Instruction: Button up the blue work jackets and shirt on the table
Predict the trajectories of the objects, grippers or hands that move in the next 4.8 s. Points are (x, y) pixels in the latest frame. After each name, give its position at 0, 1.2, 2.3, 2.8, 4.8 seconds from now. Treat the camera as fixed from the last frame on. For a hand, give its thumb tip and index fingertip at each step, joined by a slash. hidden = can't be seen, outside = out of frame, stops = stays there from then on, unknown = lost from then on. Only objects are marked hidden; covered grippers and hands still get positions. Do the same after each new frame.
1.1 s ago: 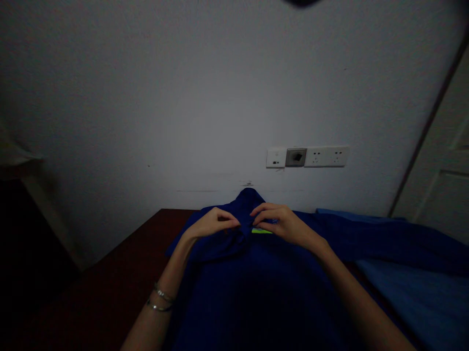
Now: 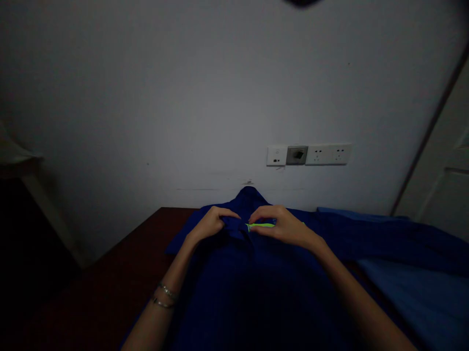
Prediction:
left hand: (223, 224)/(242, 221) (223, 236)/(216, 240) (234, 229)/(246, 229) (239, 231)/(250, 229) (245, 215)/(245, 215)
right hand: (253, 229)/(249, 226) (266, 209)/(260, 208) (267, 223)/(257, 219) (263, 221)/(259, 225) (256, 213)/(264, 224)

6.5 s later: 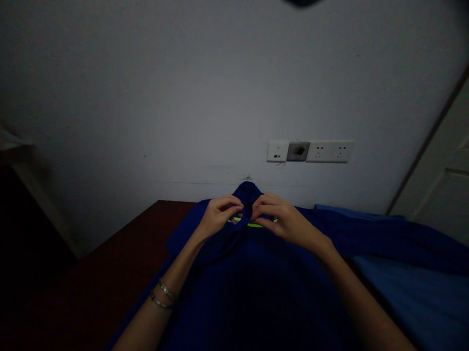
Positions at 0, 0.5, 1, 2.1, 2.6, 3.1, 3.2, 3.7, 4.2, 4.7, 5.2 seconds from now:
left hand: (242, 208)/(243, 209) (242, 210)/(243, 210) (244, 211)/(235, 219) (239, 215)/(250, 212) (234, 207)/(244, 206) (237, 209)/(244, 206) (241, 211)/(245, 209) (242, 210)/(243, 200) (242, 221)/(239, 226) (233, 201)/(234, 203) (258, 220)/(259, 217)
right hand: (255, 221)/(251, 223) (255, 219)/(244, 214) (260, 213)/(256, 214) (259, 216)/(248, 207) (252, 215)/(243, 206) (253, 210)/(247, 216) (254, 209)/(248, 211) (255, 208)/(251, 208) (260, 213)/(253, 214) (261, 198)/(261, 202) (254, 197)/(263, 211)

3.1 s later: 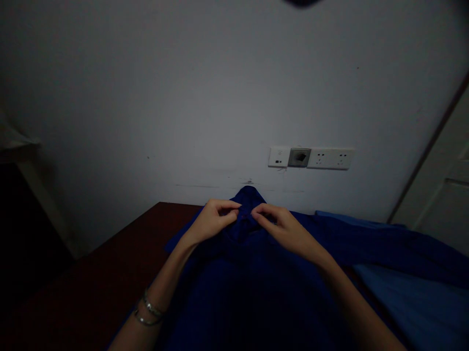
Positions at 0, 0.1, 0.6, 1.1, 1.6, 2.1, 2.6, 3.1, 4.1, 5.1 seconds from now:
left hand: (239, 213)/(246, 211) (243, 216)/(247, 214) (244, 215)/(245, 204) (243, 225)/(241, 231) (235, 205)/(235, 207) (260, 225)/(260, 223) (249, 221)/(256, 215) (247, 221)/(238, 236) (246, 223)/(249, 223) (243, 223)/(252, 223)
right hand: (255, 215)/(249, 221) (256, 214)/(250, 216) (257, 213)/(253, 213) (262, 218)/(254, 219) (263, 203)/(263, 207) (256, 202)/(265, 217) (260, 225)/(263, 238) (257, 220)/(252, 227) (253, 224)/(254, 220) (253, 223)/(251, 208)

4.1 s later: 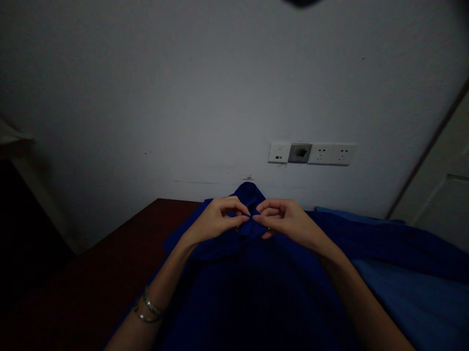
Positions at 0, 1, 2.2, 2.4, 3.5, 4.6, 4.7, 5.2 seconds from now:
left hand: (246, 219)/(250, 219) (244, 219)/(253, 219) (245, 214)/(248, 215) (246, 208)/(245, 207) (239, 216)/(247, 215) (239, 215)/(245, 206) (240, 216)/(249, 207) (244, 209)/(247, 223)
right hand: (254, 220)/(254, 216) (254, 219)/(252, 204) (254, 215)/(251, 200) (252, 217)/(248, 201) (258, 219)/(254, 212) (250, 213)/(256, 223) (253, 216)/(256, 222) (254, 222)/(252, 223)

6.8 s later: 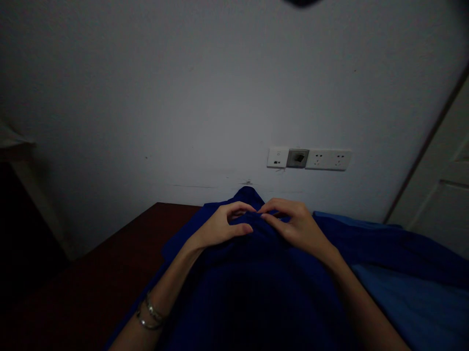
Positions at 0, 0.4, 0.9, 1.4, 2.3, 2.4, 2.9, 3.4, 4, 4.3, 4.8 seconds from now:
left hand: (255, 227)/(257, 213) (260, 235)/(260, 229) (252, 236)/(253, 218) (246, 228)/(252, 220) (241, 206)/(241, 211) (241, 203)/(240, 209) (239, 201)/(241, 208) (239, 204)/(242, 210) (240, 203)/(244, 208) (243, 220)/(248, 204) (249, 218)/(252, 218)
right hand: (264, 215)/(258, 217) (260, 213)/(257, 213) (264, 222)/(262, 211) (257, 229)/(254, 220) (252, 219)/(252, 222) (254, 218)/(254, 221) (255, 223)/(255, 225) (256, 217)/(252, 220) (256, 220)/(253, 225) (261, 217)/(256, 219) (260, 217)/(256, 218)

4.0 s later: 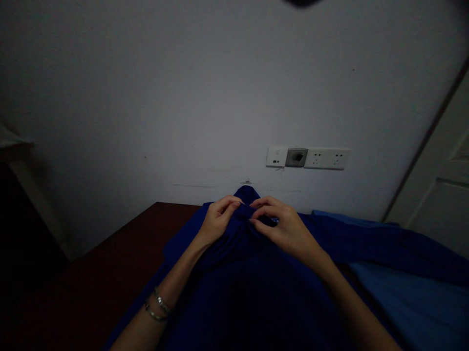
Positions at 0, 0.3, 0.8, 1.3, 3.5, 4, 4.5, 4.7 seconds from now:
dark blue work jacket with neon reflective stripe: (249, 265) (248, 265) (248, 265) (248, 264) (243, 271) (240, 269) (245, 269) (245, 269)
left hand: (239, 202)/(242, 207) (242, 219)/(246, 204) (248, 217)/(251, 218) (246, 222)/(246, 212) (135, 171)/(128, 178) unknown
right hand: (254, 220)/(251, 224) (260, 216)/(255, 219) (258, 216)/(254, 217) (254, 217)/(249, 216) (266, 206)/(260, 206) (257, 215)/(253, 217) (269, 228)/(271, 221) (275, 237)/(280, 226)

